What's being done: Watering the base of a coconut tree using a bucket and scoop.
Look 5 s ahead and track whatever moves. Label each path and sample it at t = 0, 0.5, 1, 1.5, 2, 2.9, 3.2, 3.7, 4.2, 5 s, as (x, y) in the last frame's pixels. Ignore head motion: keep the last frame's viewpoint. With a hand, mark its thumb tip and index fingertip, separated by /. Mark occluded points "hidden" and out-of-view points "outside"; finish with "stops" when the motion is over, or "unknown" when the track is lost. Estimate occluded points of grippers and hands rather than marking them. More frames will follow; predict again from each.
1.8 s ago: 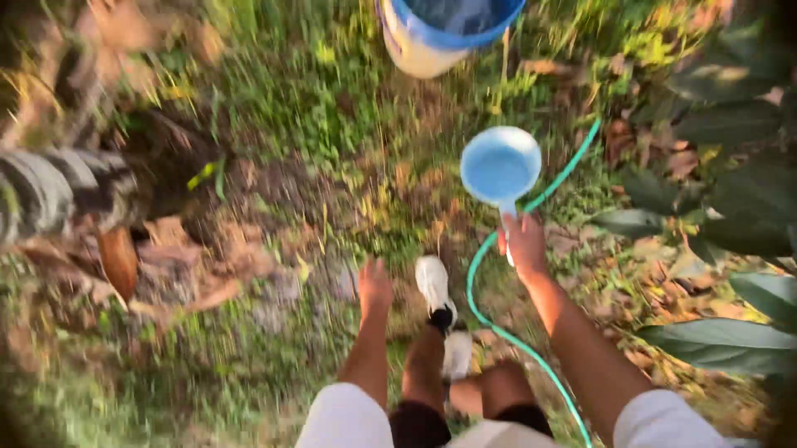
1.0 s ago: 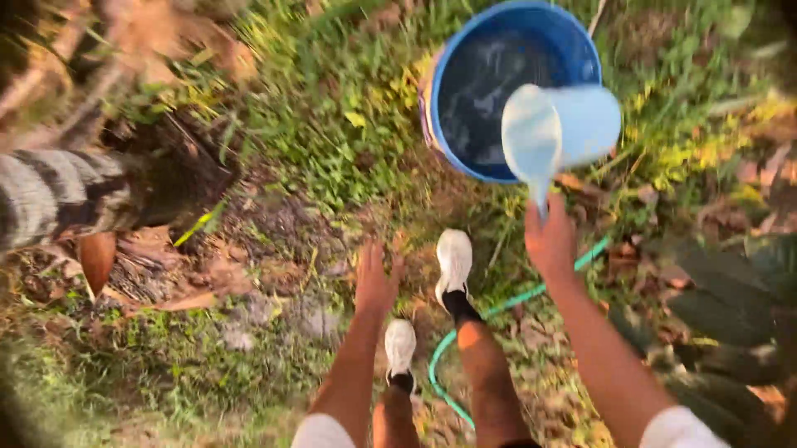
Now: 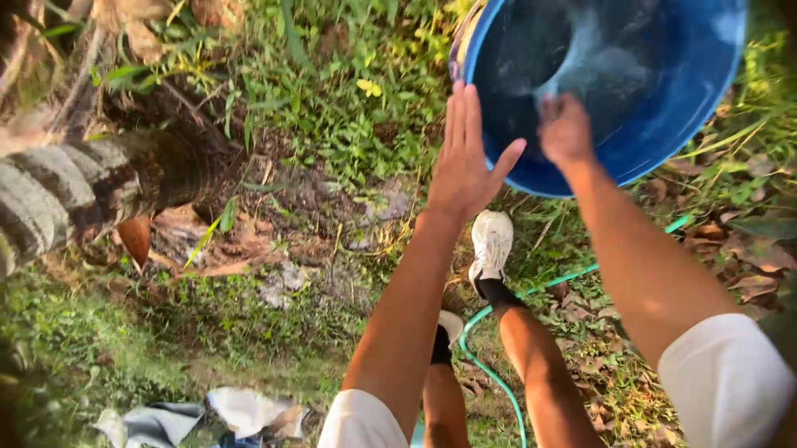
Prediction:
light blue plastic water scoop: (567, 44) (601, 122) (477, 241) (394, 228) (353, 231) (282, 242) (270, 253) (308, 246) (221, 267) (598, 146)
left hand: (522, 147)/(460, 88) (429, 263)/(392, 222) (344, 312)/(323, 292) (323, 330)/(309, 312) (293, 330)/(281, 313) (250, 335)/(245, 322) (259, 344)/(251, 335) (258, 359)/(256, 350) (274, 349)/(264, 341) (473, 253)/(444, 206)
right hand: (546, 96)/(550, 110) (636, 186)/(619, 195) (518, 298)/(515, 300) (419, 247)/(423, 255) (374, 245)/(383, 253) (304, 257)/(319, 264) (289, 267)/(302, 274) (338, 278)/(340, 268) (271, 303)/(271, 296) (562, 222)/(576, 219)

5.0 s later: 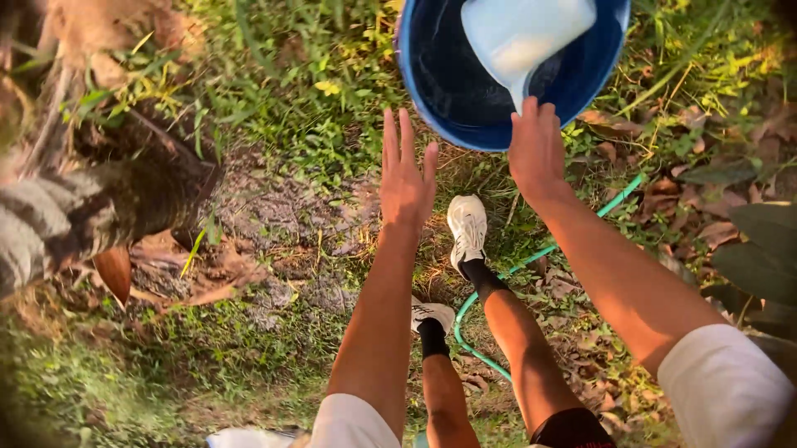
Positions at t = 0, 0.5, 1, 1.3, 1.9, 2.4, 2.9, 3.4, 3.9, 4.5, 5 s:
light blue plastic water scoop: (526, 31) (546, 16) (512, 15) (563, 7) (471, 157) (307, 268) (283, 259) (284, 275) (295, 256) (251, 309) (341, 226)
left hand: (436, 145)/(401, 111) (490, 83)/(469, 41) (500, 90)/(464, 48) (486, 164)/(449, 127) (386, 319)/(359, 306) (313, 364)/(297, 357) (310, 365)/(302, 361) (294, 375)/(291, 371) (281, 384)/(291, 378) (275, 399)/(283, 394) (283, 366)/(286, 363)
right hand: (514, 115)/(525, 109) (527, 77)/(537, 80) (521, 59)/(532, 64) (583, 30)/(588, 52) (520, 216)/(523, 219) (336, 278)/(348, 276) (305, 266)/(320, 259) (300, 288)/(310, 271) (312, 268)/(325, 263) (264, 323)/(277, 319) (362, 266)/(370, 259)

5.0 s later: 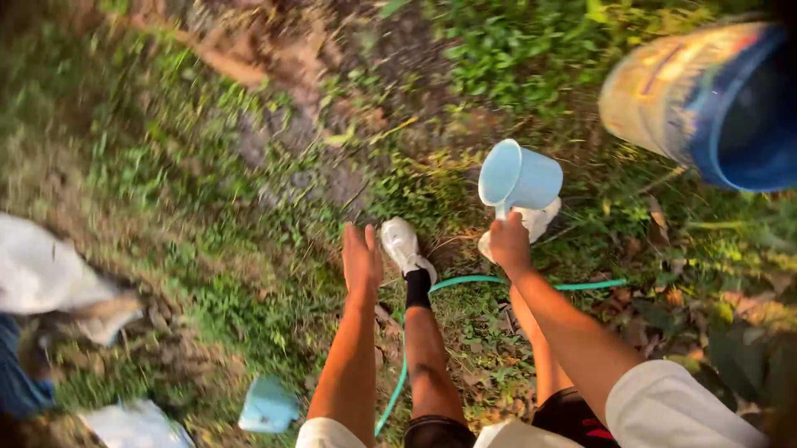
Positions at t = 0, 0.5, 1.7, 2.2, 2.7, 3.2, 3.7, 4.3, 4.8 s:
light blue plastic water scoop: (518, 178) (778, 217) (743, 127) outside (744, 198) outside (515, 10) (382, 5) (453, 86)
left hand: (370, 225)/(350, 221) (582, 211)/(555, 179) (784, 154)/(796, 100) (796, 159)/outside (503, 162)/(463, 134) (409, 37)/(369, 29) (356, 102)/(335, 110) (308, 101)/(297, 111) (324, 154)/(319, 165)
right hand: (497, 218)/(502, 219) (691, 266)/(702, 264) (714, 145)/(707, 146) outside/(788, 189) (766, 259)/(756, 265) (531, 10)/(526, 28) (532, 32)/(529, 49) (397, 25)/(398, 43) (470, 99)/(469, 117)

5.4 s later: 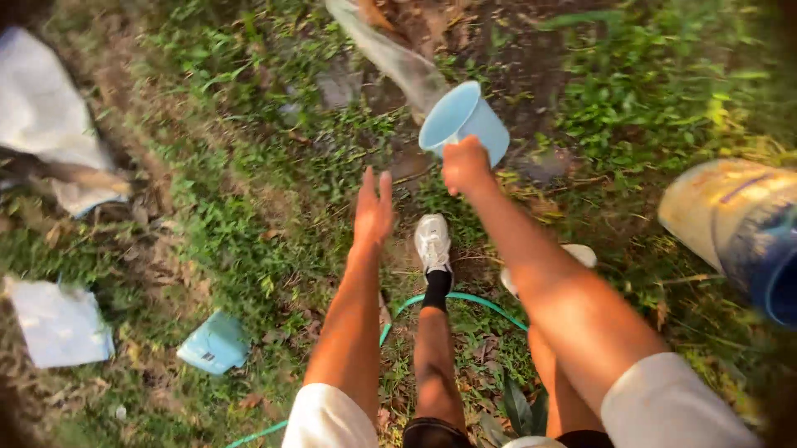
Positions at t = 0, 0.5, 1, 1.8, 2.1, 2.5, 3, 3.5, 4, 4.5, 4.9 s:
light blue plastic water scoop: (463, 127) (620, 206) outside (783, 284) (754, 266) (760, 249) outside (724, 305) (468, 143) (513, 207) (518, 124)
left hand: (388, 174)/(368, 167) (490, 219)/(459, 201) (689, 271)/(649, 230) outside outside outside (719, 298)/(712, 248) (451, 230)/(421, 210) (365, 170)/(355, 160) (336, 247)/(339, 250) (343, 158)/(356, 159)
right hand: (449, 163)/(454, 172) (587, 247)/(594, 247) (771, 347)/(773, 346) (721, 276)/(735, 288) (706, 264)/(712, 269) (734, 252)/(717, 254) (778, 352)/(775, 350) (719, 386)/(715, 378) (483, 189)/(480, 201) (522, 232)/(515, 247) (532, 152)/(525, 162)

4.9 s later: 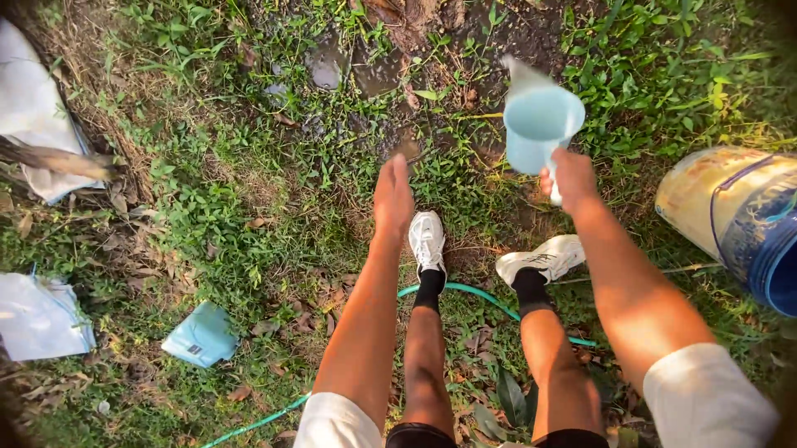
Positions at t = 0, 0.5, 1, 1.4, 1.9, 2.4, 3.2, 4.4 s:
light blue plastic water scoop: (543, 127) (529, 179) (511, 123) (533, 139) (643, 192) outside (737, 252) (729, 295)
left hand: (399, 157)/(402, 157) (393, 194)/(385, 197) (401, 163)/(393, 168) (402, 168)/(395, 170) (482, 191)/(465, 189) (730, 276)/(712, 218) outside (466, 212)/(444, 198)
right hand: (555, 152)/(548, 161) (536, 203)/(523, 207) (514, 133)/(505, 146) (507, 164)/(513, 171) (595, 249)/(605, 248) (744, 328)/(739, 331) (691, 259)/(695, 262) (689, 353)/(680, 349)

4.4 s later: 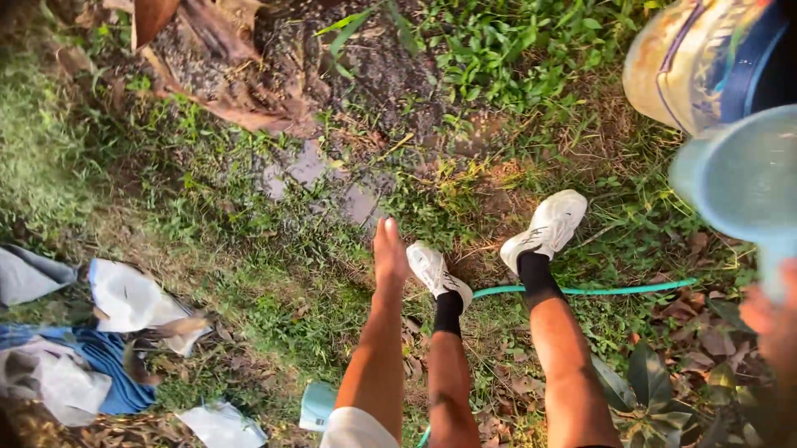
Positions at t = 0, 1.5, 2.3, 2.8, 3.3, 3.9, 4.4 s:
light blue plastic water scoop: (745, 174) (409, 8) (424, 52) (404, 62) (446, 58) outside outside
left hand: (392, 221)/(385, 216) (306, 121)/(320, 115) (324, 153)/(340, 150) (370, 189)/(373, 193) (403, 208)/(400, 213) (586, 178)/(545, 132) outside
right hand: (727, 264)/(718, 263) (427, 30)/(431, 42) (428, 53)/(428, 60) (403, 95)/(406, 109) (455, 154)/(461, 139) (694, 190)/(729, 181) (718, 170)/(738, 168)

